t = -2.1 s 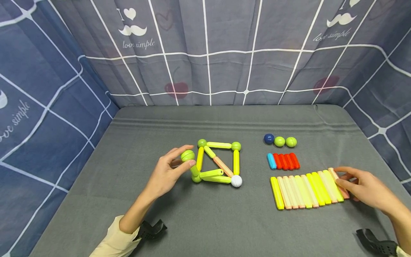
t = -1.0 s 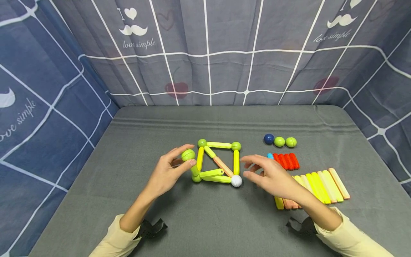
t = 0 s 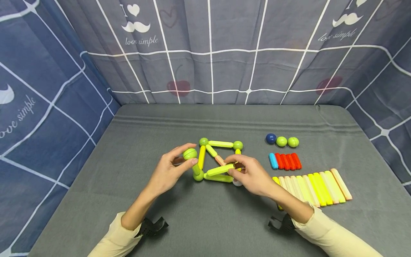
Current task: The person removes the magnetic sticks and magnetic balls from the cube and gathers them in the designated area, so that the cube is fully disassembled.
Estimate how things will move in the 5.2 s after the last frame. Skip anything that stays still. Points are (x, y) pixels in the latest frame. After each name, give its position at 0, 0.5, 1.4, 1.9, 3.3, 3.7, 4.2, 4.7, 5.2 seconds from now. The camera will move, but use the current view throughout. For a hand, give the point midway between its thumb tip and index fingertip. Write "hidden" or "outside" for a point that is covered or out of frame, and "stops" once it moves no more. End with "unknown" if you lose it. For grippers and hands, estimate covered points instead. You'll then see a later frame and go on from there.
light green magnetic stick: (220, 170) (246, 171) (286, 175) (312, 175) (349, 183) stops
left hand: (195, 154) (195, 155) (196, 155) (195, 156) (195, 156) (195, 156) (193, 153) (195, 160) (196, 163)
right hand: (225, 170) (251, 162) (288, 163) (309, 162) (344, 172) (344, 173) (343, 169) (298, 158) (241, 156)

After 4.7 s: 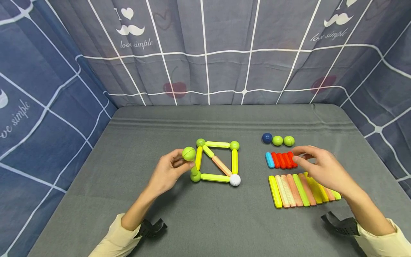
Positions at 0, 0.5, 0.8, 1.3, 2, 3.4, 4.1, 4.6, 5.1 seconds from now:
green magnetic ball: (189, 153) (189, 153) (190, 154) (191, 154) (216, 144) (298, 138) stops
left hand: (192, 160) (192, 164) (193, 165) (193, 166) (192, 166) (192, 166) (193, 166) (197, 170) (199, 170)
right hand: (293, 157) (236, 155) (200, 154) (185, 157) (213, 145) (300, 136) (300, 139) (302, 135) (285, 137)

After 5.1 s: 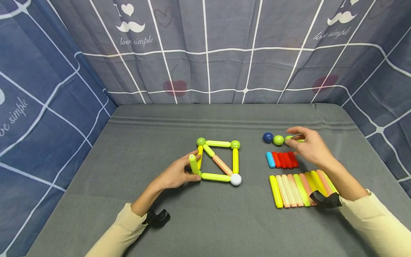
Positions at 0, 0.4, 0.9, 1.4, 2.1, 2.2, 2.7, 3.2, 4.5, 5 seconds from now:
light green magnetic stick: (194, 164) (194, 164) (196, 166) (198, 166) (202, 165) (204, 161) (215, 162) (241, 165) (329, 167) (352, 176)
left hand: (199, 169) (201, 178) (201, 179) (204, 173) (202, 170) (201, 170) (201, 170) (198, 172) stops
right hand: (286, 137) (244, 152) (193, 161) (191, 163) (196, 159) (196, 156) (210, 154) (236, 155) (326, 158) (353, 166)

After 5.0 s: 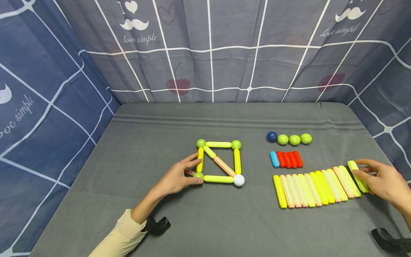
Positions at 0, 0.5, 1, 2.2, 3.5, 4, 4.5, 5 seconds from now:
right hand: (360, 166) (356, 171) (357, 173) (241, 182) (233, 183) (233, 182) (237, 180) (238, 180)

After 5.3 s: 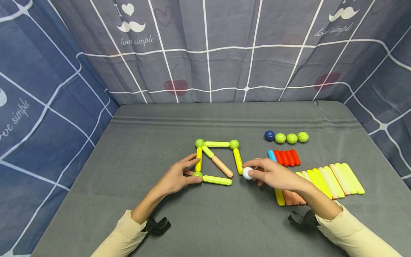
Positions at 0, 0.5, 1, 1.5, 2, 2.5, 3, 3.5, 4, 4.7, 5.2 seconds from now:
white magnetic ball: (248, 173) (305, 138) (314, 134) (311, 135) stops
yellow magnetic stick: (238, 161) (238, 161) (238, 161) (238, 161) (238, 161) (238, 161) (238, 161) (238, 162) (238, 164) (293, 166) (356, 168)
right hand: (246, 171) (304, 138) (314, 132) (314, 134) (310, 129) (251, 151) (234, 156) (234, 156) (235, 158) (290, 158) (357, 159)

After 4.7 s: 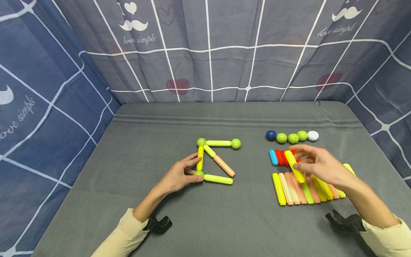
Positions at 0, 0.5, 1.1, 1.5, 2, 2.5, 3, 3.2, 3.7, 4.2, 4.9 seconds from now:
yellow magnetic stick: (295, 166) (358, 168) (360, 176) stops
peach magnetic stick: (224, 166) (224, 166) (224, 166) (224, 166) (224, 166) (224, 166) (223, 166) (223, 166) (233, 166) (260, 166) (310, 170)
right hand: (291, 158) (358, 159) (363, 166) (349, 159) (270, 165) (222, 163) (214, 164) (213, 162) (225, 161) (253, 160) (306, 161)

